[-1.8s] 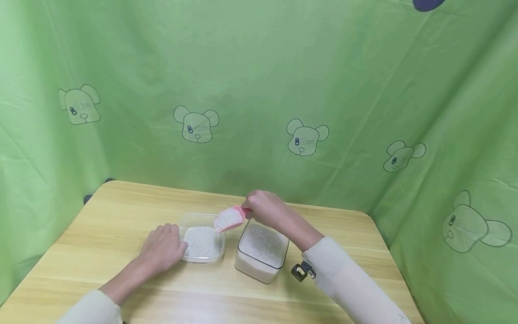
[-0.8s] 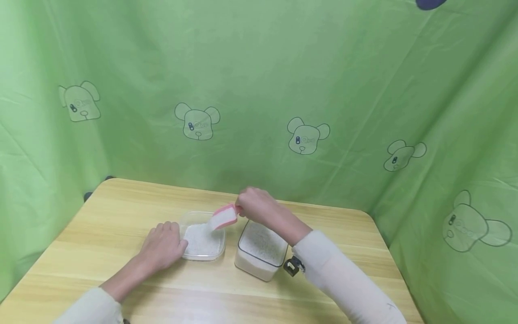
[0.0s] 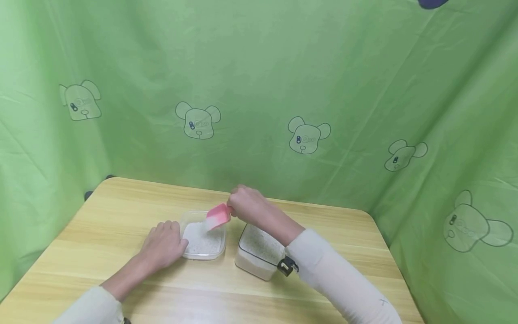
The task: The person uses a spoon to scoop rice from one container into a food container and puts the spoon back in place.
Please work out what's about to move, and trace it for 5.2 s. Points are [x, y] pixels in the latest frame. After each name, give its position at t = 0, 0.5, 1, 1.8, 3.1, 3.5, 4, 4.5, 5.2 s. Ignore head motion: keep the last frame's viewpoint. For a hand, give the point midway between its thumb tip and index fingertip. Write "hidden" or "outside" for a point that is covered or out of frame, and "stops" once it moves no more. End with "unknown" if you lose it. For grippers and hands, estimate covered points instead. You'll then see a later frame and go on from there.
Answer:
pink plastic scoop: [219, 215] [220, 214] [231, 206] [257, 211] [278, 229] [280, 230] [273, 237] [263, 238] [261, 238]
right hand: [245, 210] [247, 207] [258, 200] [282, 206] [306, 219] [304, 221] [295, 227] [285, 243] [281, 239]

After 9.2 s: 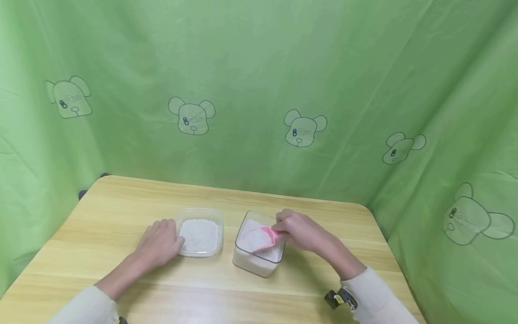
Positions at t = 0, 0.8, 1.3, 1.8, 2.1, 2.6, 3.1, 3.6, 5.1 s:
pink plastic scoop: [264, 238] [264, 232] [263, 226] [255, 217] [247, 216] [238, 214] [229, 214] [228, 213] [216, 221]
right hand: [287, 236] [286, 229] [285, 224] [278, 216] [271, 215] [263, 211] [255, 211] [253, 209] [244, 214]

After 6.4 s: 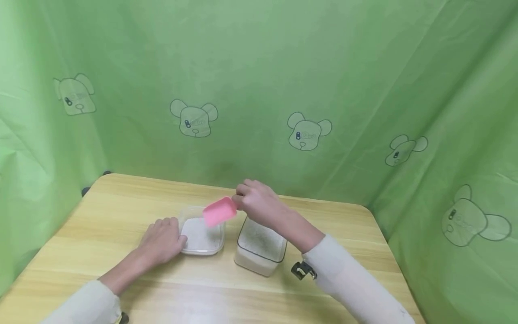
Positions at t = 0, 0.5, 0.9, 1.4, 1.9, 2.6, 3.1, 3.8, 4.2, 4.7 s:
pink plastic scoop: [221, 212] [248, 210] [263, 218] [267, 226] [265, 231] [260, 237] [248, 236] [248, 236] [253, 234] [256, 237]
right hand: [249, 203] [274, 204] [290, 209] [294, 215] [290, 219] [281, 232] [272, 239] [272, 235] [274, 237] [280, 240]

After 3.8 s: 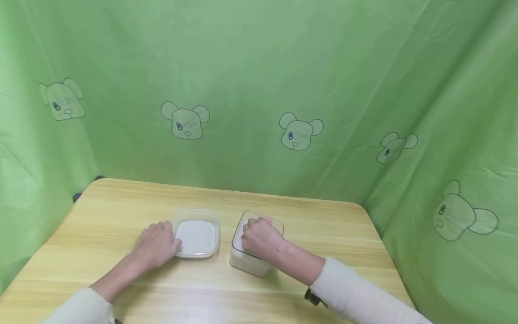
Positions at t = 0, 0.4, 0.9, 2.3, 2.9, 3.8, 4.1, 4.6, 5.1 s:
pink plastic scoop: [243, 238] [248, 235] [251, 238] [255, 238] [257, 239] [258, 238] [260, 236] [262, 226] [247, 214]
right hand: [266, 235] [269, 237] [275, 240] [279, 233] [282, 236] [285, 236] [286, 233] [288, 225] [273, 215]

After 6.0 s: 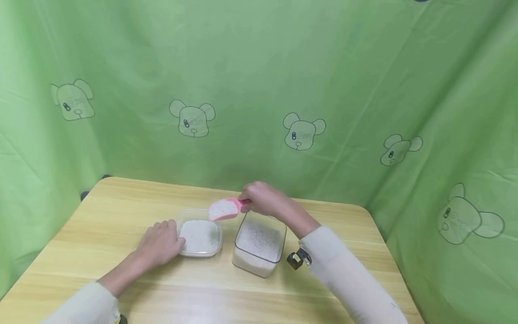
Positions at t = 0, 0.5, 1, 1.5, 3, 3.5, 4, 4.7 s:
pink plastic scoop: [227, 209] [220, 212] [218, 212] [220, 215] [221, 216] [223, 215] [232, 214] [241, 216]
right hand: [254, 209] [247, 211] [245, 212] [248, 215] [248, 210] [251, 205] [258, 207] [267, 210]

